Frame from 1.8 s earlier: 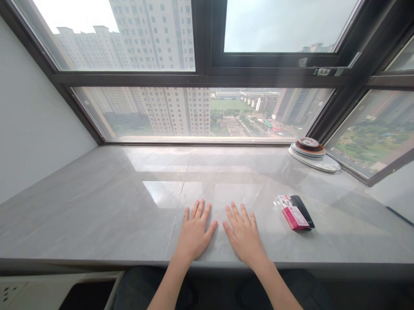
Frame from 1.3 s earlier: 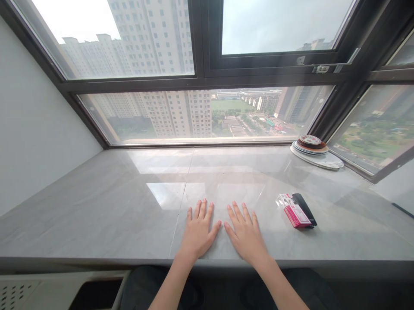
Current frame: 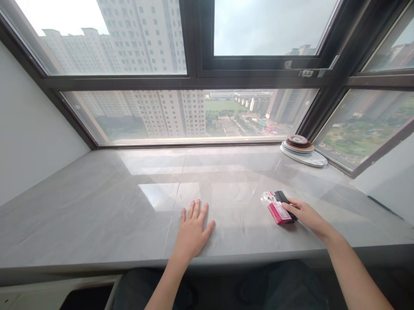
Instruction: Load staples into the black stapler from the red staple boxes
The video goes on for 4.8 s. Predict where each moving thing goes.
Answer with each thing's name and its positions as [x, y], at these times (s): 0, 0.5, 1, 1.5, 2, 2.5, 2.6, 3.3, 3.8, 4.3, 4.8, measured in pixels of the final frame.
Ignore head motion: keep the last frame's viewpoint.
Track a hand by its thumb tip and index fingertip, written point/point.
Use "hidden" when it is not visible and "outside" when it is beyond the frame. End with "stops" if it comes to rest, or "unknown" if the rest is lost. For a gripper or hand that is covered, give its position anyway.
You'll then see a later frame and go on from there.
black stapler: [285, 205] [216, 204] [232, 211] [231, 211] [231, 217] [218, 212] [214, 211] [227, 209] stops
red staple box: [279, 217] [206, 214] [207, 210] [207, 210] [208, 210] [218, 230] [216, 232] [220, 228] [216, 221] [219, 226] [211, 227]
red staple box: [280, 214] [206, 209] [190, 197] [185, 195] stops
red staple box: [282, 211] [206, 206] [188, 194] [171, 214] stops
small white printed box: [270, 197] [209, 194] [207, 190] stops
left hand: [213, 222]/[210, 205] [208, 208]/[202, 198] [193, 198]/[188, 189] [178, 211]/[173, 202] [213, 211]/[208, 199] [221, 240]/[220, 218] [218, 239]/[217, 217] [212, 236]/[212, 226] [210, 237]/[210, 219] [209, 235]/[211, 224] [208, 235]/[210, 224]
right hand: [282, 204]/[279, 201] [217, 201]/[216, 200] [232, 209]/[231, 204] [230, 209]/[231, 203] [231, 216]/[234, 207] [216, 214]/[212, 206] [209, 213]/[209, 207] [235, 218]/[234, 228] [228, 218]/[231, 221] [225, 211]/[224, 213] [210, 212]/[212, 212]

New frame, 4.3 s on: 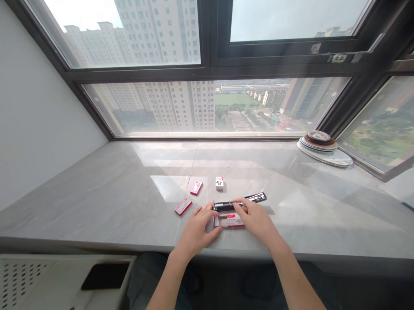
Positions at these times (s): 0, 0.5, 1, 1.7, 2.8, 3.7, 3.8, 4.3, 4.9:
black stapler: [237, 203] [237, 203] [239, 203] [237, 204] [226, 204] [230, 206] [233, 206] [240, 208] [211, 204]
red staple box: [230, 220] [222, 221] [219, 221] [227, 220] [230, 223] hidden hidden hidden hidden
red staple box: [196, 187] [196, 187] [196, 187] [196, 187] [196, 187] [198, 187] [197, 186] [211, 183] [196, 192]
small white printed box: [219, 183] [219, 183] [219, 183] [219, 183] [219, 183] [219, 183] [219, 183] [221, 182] [204, 192]
left hand: [219, 228]/[221, 218] [219, 228]/[221, 218] [219, 228]/[221, 215] [217, 218]/[219, 223] [229, 227]/[228, 221] [206, 200]/[203, 184] [209, 199]/[206, 186] [224, 194]/[223, 180] [204, 206]/[207, 194]
right hand: [237, 206]/[235, 208] [222, 206]/[222, 206] [218, 214]/[218, 217] [241, 219]/[244, 226] [222, 203]/[227, 199] [228, 203]/[228, 198] [231, 202]/[230, 199] [240, 202]/[240, 200] [209, 209]/[208, 201]

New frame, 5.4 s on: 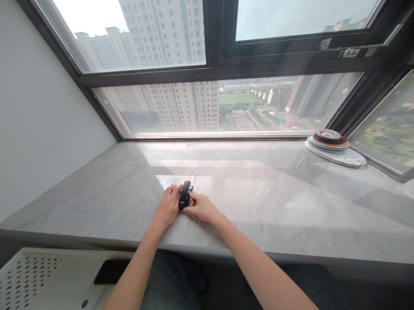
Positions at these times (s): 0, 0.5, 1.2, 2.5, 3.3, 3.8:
left hand: [178, 195]/[183, 184] [179, 195]/[184, 185] [175, 195]/[180, 188] [231, 217]/[230, 199] stops
right hand: [185, 211]/[184, 195] [187, 211]/[184, 197] [223, 207]/[225, 190] unknown

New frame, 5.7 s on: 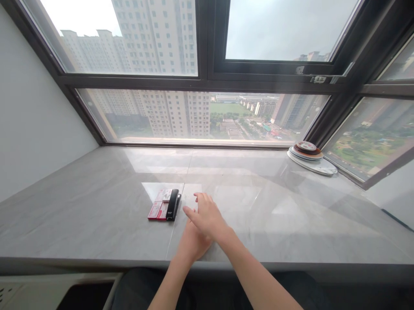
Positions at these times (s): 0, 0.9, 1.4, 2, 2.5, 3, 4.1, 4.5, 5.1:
black stapler: [173, 205] [214, 205] [227, 201] [228, 202] [228, 202] [228, 202] [228, 202] [228, 202] [234, 208]
red staple box: [162, 211] [162, 211] [162, 211] [175, 217] [223, 226] [222, 224] [227, 224] stops
silver strip of staples: hidden hidden hidden hidden hidden hidden [231, 221] [226, 225] [218, 212]
right hand: [188, 206]/[195, 196] [209, 204]/[207, 200] [250, 189]/[243, 188] [253, 223]/[244, 220] [229, 222]/[238, 233] [226, 221]/[228, 224] [239, 223]/[239, 221] [231, 232]/[229, 224] [226, 213]/[222, 214]

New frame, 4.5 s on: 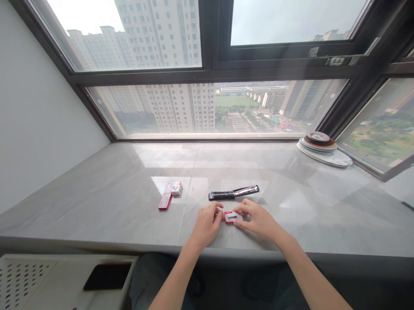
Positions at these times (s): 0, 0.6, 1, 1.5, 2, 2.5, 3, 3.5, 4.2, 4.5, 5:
black stapler: [234, 194] [240, 199] [240, 201] [240, 201] [237, 200] [227, 201] [245, 203] [235, 208] stops
red staple box: [232, 218] [232, 218] [232, 218] [232, 218] [232, 218] [232, 218] [213, 214] [226, 216] [227, 220] stops
red staple box: [165, 201] [165, 201] [165, 201] [165, 201] [165, 201] [165, 201] [165, 201] [165, 201] [199, 214] [227, 215] [226, 215]
silver strip of staples: [232, 215] [224, 202] [222, 202] hidden hidden hidden hidden hidden hidden hidden hidden
left hand: [221, 212]/[225, 211] [224, 208]/[222, 202] [224, 209]/[223, 202] [224, 209]/[222, 202] [224, 208]/[224, 201] [219, 205]/[221, 197] [214, 222]/[223, 207] [225, 221]/[223, 199] [204, 223]/[203, 207] [233, 229]/[232, 211] [172, 185]/[176, 179]
right hand: [237, 221]/[235, 215] [232, 204]/[228, 204] [229, 202]/[226, 202] [231, 205]/[228, 206] [248, 191]/[248, 189] [228, 203]/[228, 200] [245, 198]/[243, 198] [236, 204]/[235, 203] [236, 204]/[237, 203] [236, 205]/[236, 209] [236, 206]/[236, 208]

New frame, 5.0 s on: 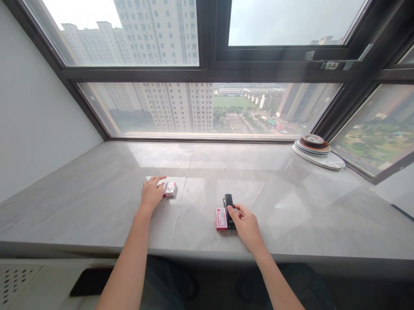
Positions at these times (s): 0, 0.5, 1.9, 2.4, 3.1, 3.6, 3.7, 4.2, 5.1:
black stapler: [230, 212] [229, 212] [229, 213] [245, 206] [298, 197] stops
red staple box: [221, 225] [221, 225] [220, 226] [239, 220] [292, 209] [287, 208] stops
red staple box: [162, 189] [184, 216] [220, 218] [239, 212] [292, 202] stops
red staple box: [221, 218] [221, 218] [220, 222] [239, 216] [292, 206] [289, 205] stops
small white printed box: [171, 189] [171, 189] [220, 202] [234, 196] [283, 187] [280, 189] stops
left hand: [166, 186]/[170, 180] [186, 223]/[187, 208] [216, 198]/[219, 197] [235, 203]/[234, 197] [290, 186]/[271, 183] [213, 205]/[215, 200] [210, 210]/[211, 201] [216, 213]/[214, 197] unknown
right hand: [231, 208]/[231, 210] [230, 209]/[231, 210] [224, 231]/[225, 213] [242, 224]/[240, 215] [295, 211]/[295, 203] [240, 217]/[238, 201] [231, 214]/[231, 198] [228, 211]/[231, 195] unknown

